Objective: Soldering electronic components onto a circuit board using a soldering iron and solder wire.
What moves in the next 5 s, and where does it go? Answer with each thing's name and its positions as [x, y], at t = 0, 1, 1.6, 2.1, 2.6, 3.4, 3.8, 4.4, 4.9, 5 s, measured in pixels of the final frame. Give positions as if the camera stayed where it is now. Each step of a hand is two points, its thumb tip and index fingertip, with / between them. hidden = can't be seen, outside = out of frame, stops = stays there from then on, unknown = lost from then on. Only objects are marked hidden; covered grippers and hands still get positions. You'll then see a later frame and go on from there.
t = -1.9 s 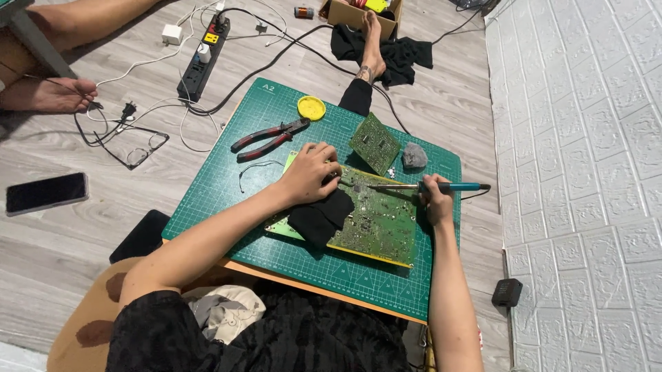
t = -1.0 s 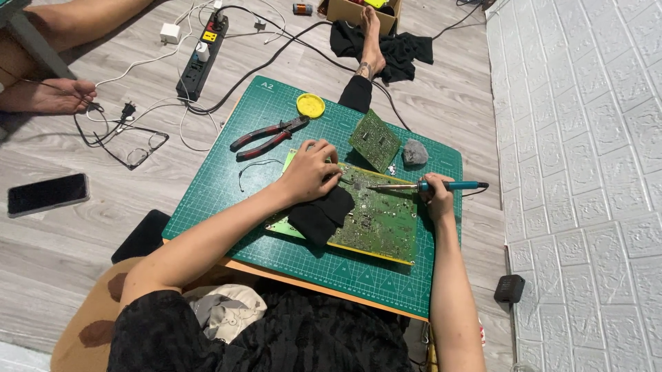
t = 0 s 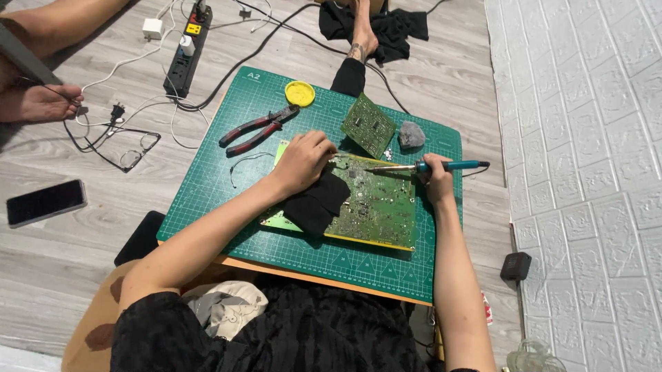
left hand: [333, 153]/[332, 152] [328, 153]/[324, 147] [326, 158]/[326, 151] [324, 159]/[325, 157] [323, 159]/[324, 157] [322, 160]/[322, 157] [322, 158]/[323, 155] [324, 161]/[323, 156] [326, 160]/[324, 155] [330, 163]/[326, 152]

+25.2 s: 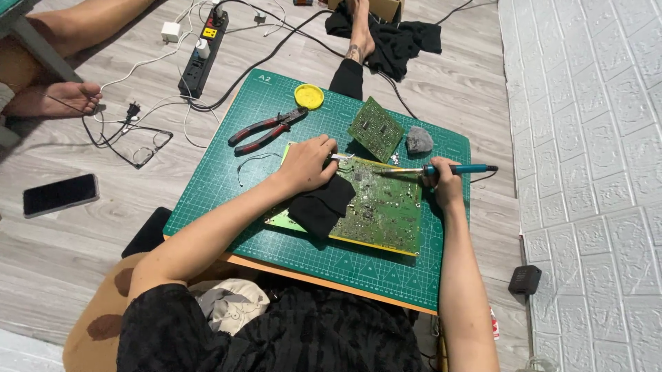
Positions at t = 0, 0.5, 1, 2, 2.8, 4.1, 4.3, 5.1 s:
small black cloth: [323, 206] [323, 206] [323, 206] [323, 206] [323, 206] [316, 209] [304, 195] [302, 186]
metal tweezers: [338, 156] [338, 155] [338, 156] [338, 156] [342, 165] [334, 178] [320, 161] hidden
left hand: [334, 159]/[330, 154] [334, 160]/[330, 154] [333, 159]/[330, 154] [334, 159]/[330, 153] [342, 169]/[346, 169] [322, 189]/[315, 184] [306, 177]/[297, 169] [333, 146]/[320, 142]

